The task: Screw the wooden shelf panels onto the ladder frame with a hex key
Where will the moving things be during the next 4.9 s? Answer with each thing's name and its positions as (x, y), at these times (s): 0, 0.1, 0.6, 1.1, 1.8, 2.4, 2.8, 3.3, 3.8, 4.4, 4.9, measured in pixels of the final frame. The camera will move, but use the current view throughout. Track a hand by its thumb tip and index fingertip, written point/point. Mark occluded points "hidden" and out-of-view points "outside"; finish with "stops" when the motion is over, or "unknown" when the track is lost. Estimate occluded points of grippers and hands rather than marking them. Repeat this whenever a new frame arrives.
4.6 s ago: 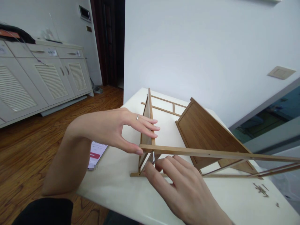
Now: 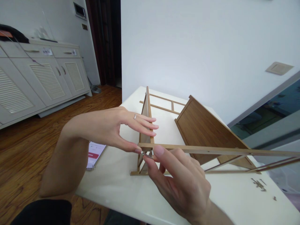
silver hex key: (147, 155) (150, 153) hidden hidden hidden (158, 155) (160, 155) (163, 156) (164, 157) (165, 158) (164, 160)
right hand: (155, 156)/(149, 147) (156, 155)/(149, 146) (156, 156)/(146, 146) (160, 159)/(145, 148) (158, 161)/(150, 148) (174, 163)/(164, 144) (175, 162)/(169, 144) (171, 157)/(172, 146) (171, 157)/(176, 153) (169, 158)/(180, 165) (166, 161)/(184, 176)

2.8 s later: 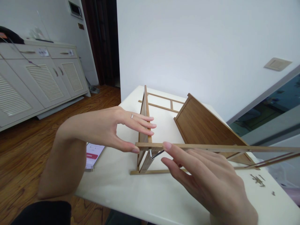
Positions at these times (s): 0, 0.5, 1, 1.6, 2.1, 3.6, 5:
silver hex key: (157, 154) (160, 155) (161, 156) (163, 157) (162, 159) (155, 162) (152, 163)
right hand: (173, 160)/(165, 143) (168, 156)/(169, 145) (169, 156)/(173, 151) (167, 157)/(178, 164) (164, 160)/(182, 174) (155, 161)/(165, 176) (158, 164)/(169, 179)

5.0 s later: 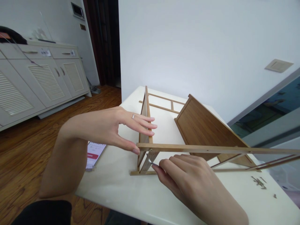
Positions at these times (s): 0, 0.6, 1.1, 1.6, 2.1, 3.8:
silver hex key: (152, 163) (156, 171) (209, 177) outside hidden hidden
wooden ladder frame with attached shelves: (209, 149) (210, 150) (221, 149) (219, 146) (205, 139) (196, 142)
left hand: (136, 152)/(157, 135) (136, 148)/(155, 136) (148, 152)/(154, 137) (144, 143)/(148, 132) (144, 147)/(136, 138) (134, 145)/(129, 141)
right hand: (159, 164)/(169, 179) (167, 171)/(175, 182) (224, 184)/(221, 193) outside unknown

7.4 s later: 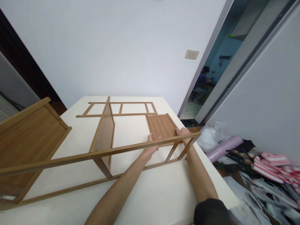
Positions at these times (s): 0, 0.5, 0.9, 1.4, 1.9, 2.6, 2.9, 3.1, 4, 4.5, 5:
wooden shelf panel: (162, 128) (163, 126) (163, 119) (161, 120) (161, 121) (163, 121) (162, 121) (162, 120) (160, 119) (162, 118) (163, 119)

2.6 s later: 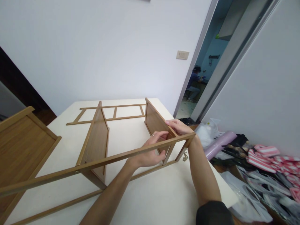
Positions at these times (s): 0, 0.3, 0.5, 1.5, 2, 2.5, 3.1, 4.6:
left hand: (165, 151)/(170, 134) (172, 144)/(174, 133) (172, 143)/(174, 136) (170, 146)/(171, 130) (172, 143)/(176, 135) (171, 144)/(174, 133) stops

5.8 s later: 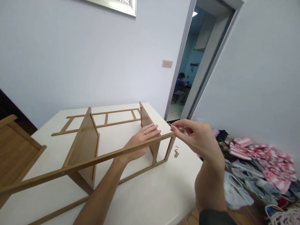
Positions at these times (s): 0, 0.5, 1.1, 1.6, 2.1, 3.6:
silver hex key: hidden (174, 145) (174, 146) (172, 146) (173, 145) (171, 139)
brass screw: (172, 127) (165, 141) (165, 143) (164, 142) (164, 141) (163, 139)
left hand: (148, 139)/(161, 133) (155, 128)/(161, 133) stops
right hand: (174, 127)/(173, 130) (165, 144)/(167, 146) (164, 146)/(168, 148) (164, 146)/(168, 148) (164, 144)/(168, 148) (162, 142)/(168, 140)

